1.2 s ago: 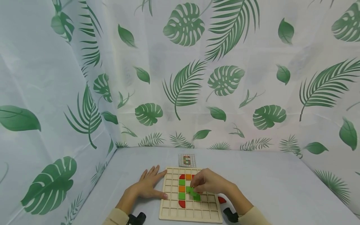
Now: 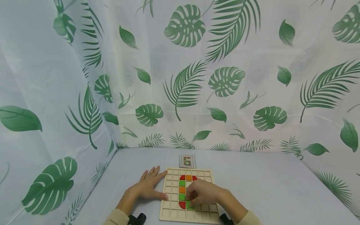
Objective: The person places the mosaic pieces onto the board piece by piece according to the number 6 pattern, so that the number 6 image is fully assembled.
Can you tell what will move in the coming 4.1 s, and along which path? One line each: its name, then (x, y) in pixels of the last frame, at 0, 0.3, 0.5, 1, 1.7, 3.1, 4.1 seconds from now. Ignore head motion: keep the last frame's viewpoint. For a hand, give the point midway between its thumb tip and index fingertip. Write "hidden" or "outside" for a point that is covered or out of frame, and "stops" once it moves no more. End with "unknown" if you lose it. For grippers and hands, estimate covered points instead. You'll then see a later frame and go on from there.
red quarter-circle mosaic tile: (222, 201) (222, 201) (222, 201) (222, 201) (222, 201) (218, 193) (198, 204)
right hand: (194, 203) (193, 205) (193, 205) (198, 196) (217, 188) (223, 196) (203, 205)

